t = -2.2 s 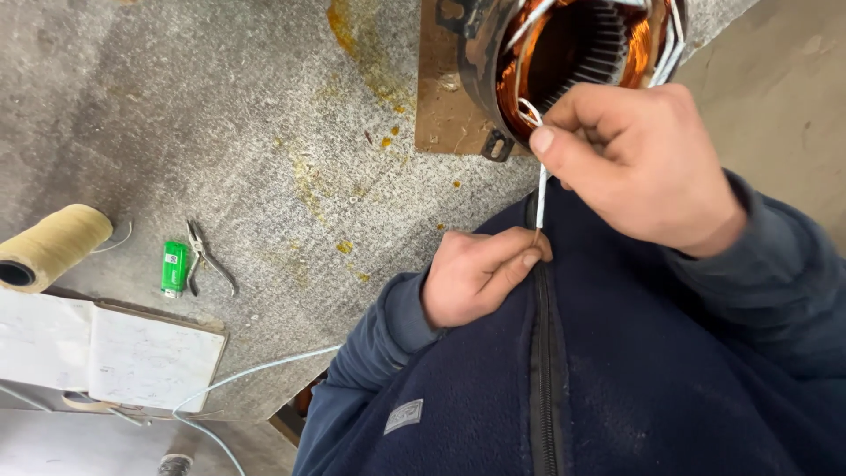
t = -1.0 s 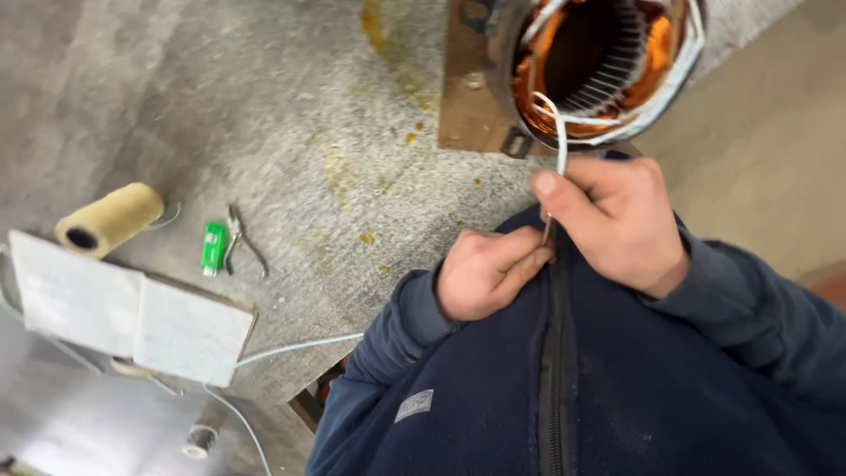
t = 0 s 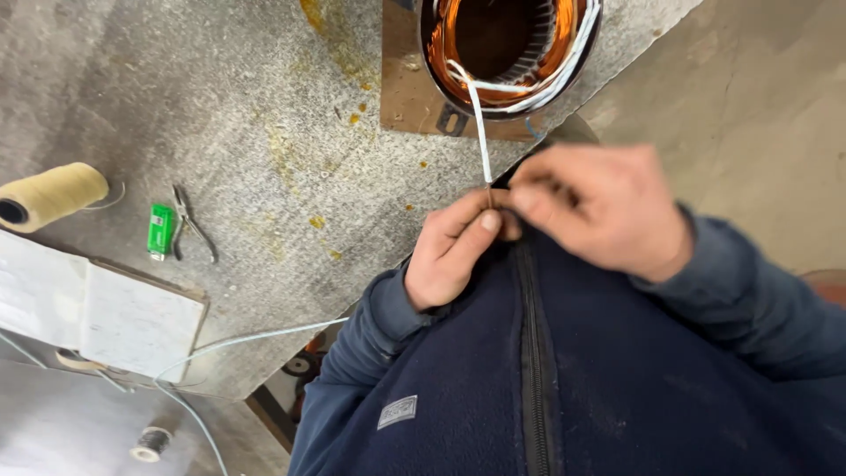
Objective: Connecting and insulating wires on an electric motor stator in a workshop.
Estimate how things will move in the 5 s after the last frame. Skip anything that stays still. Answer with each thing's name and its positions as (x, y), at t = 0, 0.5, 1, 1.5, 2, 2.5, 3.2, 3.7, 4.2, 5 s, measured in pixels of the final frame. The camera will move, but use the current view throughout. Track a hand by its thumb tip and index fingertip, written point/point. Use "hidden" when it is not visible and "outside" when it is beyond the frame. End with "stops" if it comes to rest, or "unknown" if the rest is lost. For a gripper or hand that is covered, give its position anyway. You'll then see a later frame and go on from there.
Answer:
brown lead wire with white sleeve: (485, 161) (489, 172) (481, 185) (491, 177) (475, 137) (468, 123) (482, 109) (481, 116) (480, 122) (498, 118)
short blue lead wire: (531, 128) (531, 128) (531, 128) (531, 128) (531, 128) (531, 128) (531, 128) (531, 128) (492, 122) (481, 113)
left hand: (497, 217)/(518, 209) (504, 235)/(484, 219) (426, 158)/(431, 146) (422, 168)/(412, 156) (401, 135)/(397, 124) (407, 134)/(422, 106) (398, 137)/(433, 131) (440, 133)/(473, 126) (436, 118)/(441, 122) (456, 99)/(475, 105)
right hand: (518, 188)/(527, 172) (500, 210)/(507, 194) (502, 206)/(506, 197) (526, 190)/(527, 182) (542, 145)/(532, 139) (509, 112)/(487, 100) (533, 104)/(512, 104) (540, 122)/(517, 110) (523, 151)/(544, 133) (529, 145)/(537, 143)

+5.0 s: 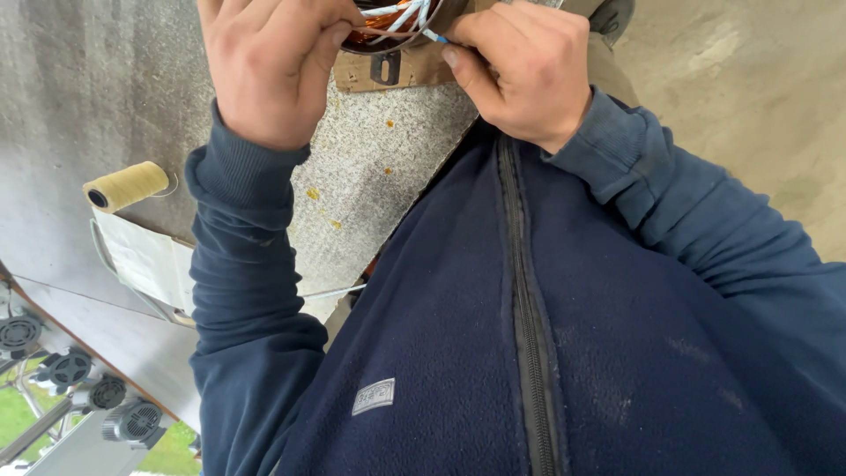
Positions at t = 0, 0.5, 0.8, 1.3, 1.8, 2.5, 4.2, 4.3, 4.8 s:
brown lead wire with white sleeve: (383, 33) (412, 22) (426, 54) (444, 95) (458, 126) (473, 138) (414, 127) (415, 145) (385, 162)
short blue lead wire: (440, 40) (444, 44) (460, 56) (477, 63) (489, 64) (502, 73) (481, 44) (480, 43) (519, 153)
left hand: (320, 30)/(340, 27) (365, 19)/(379, 4) (397, 42)/(403, 21) (332, 72)/(342, 52) (357, 50)/(377, 35) (353, 42)/(391, 26) (314, 57)/(338, 36) (308, 59)/(328, 35) (383, 111)/(345, 29)
right hand: (457, 53)/(465, 46) (458, 51)/(460, 43) (446, 65)/(460, 47) (459, 74)/(481, 65) (448, 95)/(465, 100) (468, 115)/(486, 117) (429, 68)/(452, 71) (433, 67)/(451, 76) (417, 81)/(445, 84)

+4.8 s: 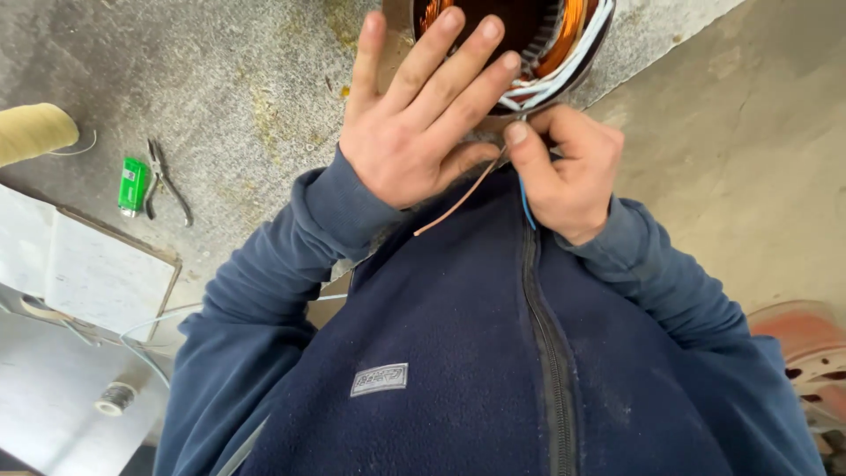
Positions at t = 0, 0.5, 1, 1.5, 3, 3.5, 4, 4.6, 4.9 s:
brown lead wire with white sleeve: (473, 189) (500, 200) (519, 193) (508, 144) (320, 112) (424, 128) (463, 160) hidden hidden
short blue lead wire: (526, 205) (533, 189) (541, 207) (528, 170) (332, 112) (429, 120) (489, 142) (430, 153) (420, 137)
left hand: (482, 141)/(498, 61) (486, 119)/(501, 63) (491, 116)/(489, 65) (481, 150)/(502, 128) (329, 122)/(346, 101) (456, 159)/(455, 158) (447, 152)/(457, 124) (399, 93)/(426, 100) (387, 97)/(382, 89)
right hand: (515, 125)/(529, 135) (526, 129)/(516, 149) (520, 148)/(510, 186) (528, 223)/(509, 222) (545, 204)/(547, 190) (543, 186)/(544, 173) (586, 14)/(592, 2) (554, 20)/(551, 7) (511, 43)/(497, 28)

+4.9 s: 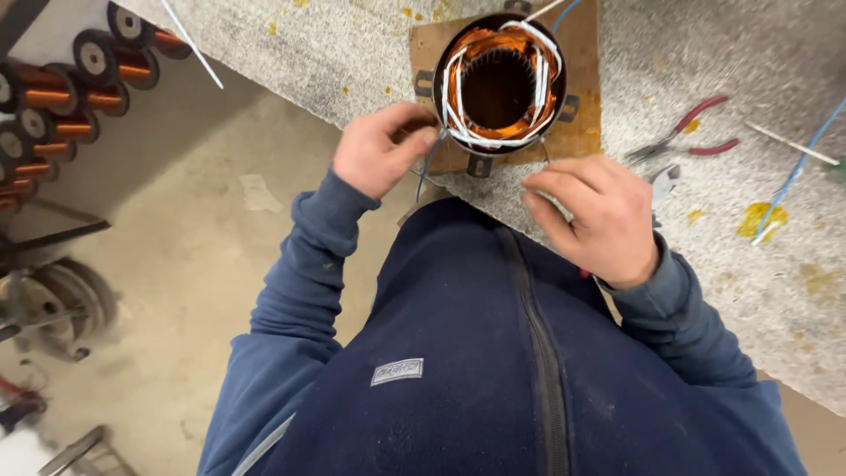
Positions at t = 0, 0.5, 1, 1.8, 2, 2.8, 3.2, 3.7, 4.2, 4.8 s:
long blue lead wire: (564, 13) (564, 13) (564, 13) outside (408, 42) (417, 125) (424, 133) (412, 121) (404, 121) (401, 104)
left hand: (429, 130)/(430, 120) (423, 114)/(432, 77) (430, 112)/(427, 63) (406, 130)/(378, 53) (366, 128)/(325, 64) (407, 174)/(407, 110) (417, 200)/(406, 122) (414, 193)/(407, 136) (380, 191)/(406, 164) (429, 138)/(418, 135)
right hand: (528, 195)/(531, 183) (492, 165)/(501, 154) (486, 157)/(490, 141) (463, 24)/(466, 13) (442, 102)/(442, 80) (422, 86)/(422, 66) (420, 81)/(414, 63) (417, 63)/(413, 52) (423, 52)/(421, 40) (426, 58)/(424, 43)

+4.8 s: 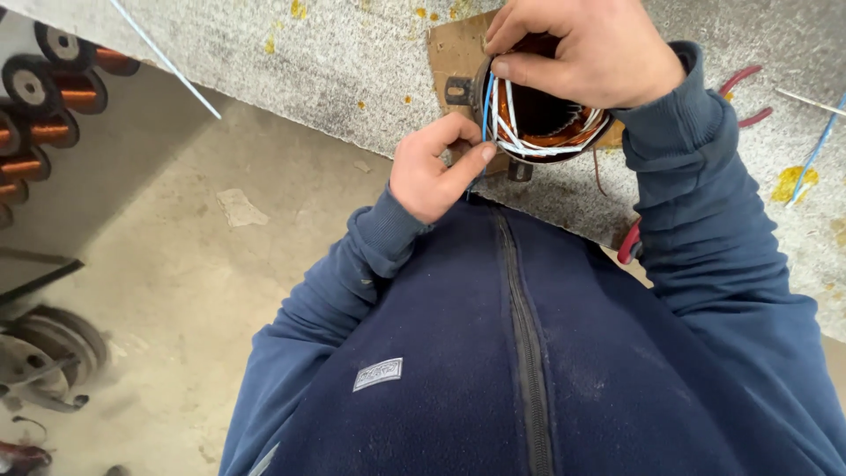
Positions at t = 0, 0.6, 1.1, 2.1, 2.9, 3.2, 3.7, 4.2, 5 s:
long blue lead wire: (486, 112) (515, 101) (610, 86) (616, 194) (616, 194) (616, 194) (616, 194) (616, 194) (669, 206)
long white insulating sleeving: (161, 56) (161, 56) (161, 56) outside outside outside (840, 314) (819, 326) (822, 407)
left hand: (489, 150)/(475, 146) (489, 155)/(492, 138) (501, 110)/(505, 109) (253, 44)/(265, 57) (502, 249)/(536, 242) (509, 95)/(543, 70) (536, 90)/(598, 71) (567, 141)/(629, 94) (580, 146)/(634, 109)
right hand: (504, 66)/(503, 50) (759, 62)/(759, 45) outside (810, 203)/(807, 191) (688, 302)/(696, 287) (674, 341)/(688, 324) (608, 327)/(617, 308) (577, 282)/(598, 252) (566, 219)/(601, 202)

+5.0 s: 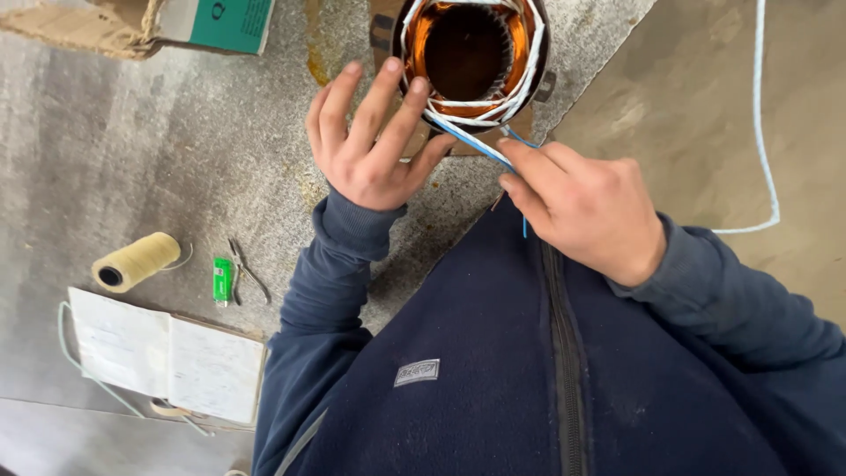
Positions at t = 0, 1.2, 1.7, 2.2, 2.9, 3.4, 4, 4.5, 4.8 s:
long blue lead wire: (482, 147) (493, 142) (496, 145) (527, 146) (507, 151) (321, 292) stops
long white insulating sleeving: (771, 198) (727, 208) (731, 200) (747, 176) (714, 194) (759, 170) (724, 134) (445, 180) (566, 86)
red and black cutting pliers: outside outside outside outside outside outside outside outside (506, 38)
left hand: (449, 126)/(420, 79) (417, 122)/(441, 105) (427, 119)/(444, 105) (434, 107)/(446, 102) (436, 111)/(456, 103) (448, 157)/(470, 135) (524, 226)/(517, 212) (453, 273)/(458, 270) (499, 215)/(503, 213)
right hand: (505, 183)/(504, 141) (525, 169)/(512, 130) (532, 160)/(532, 146) (563, 160)/(573, 146) (546, 163)/(552, 150) (567, 172)/(579, 163) (538, 213)/(534, 204) (553, 220)/(540, 224) (506, 95)/(501, 17)

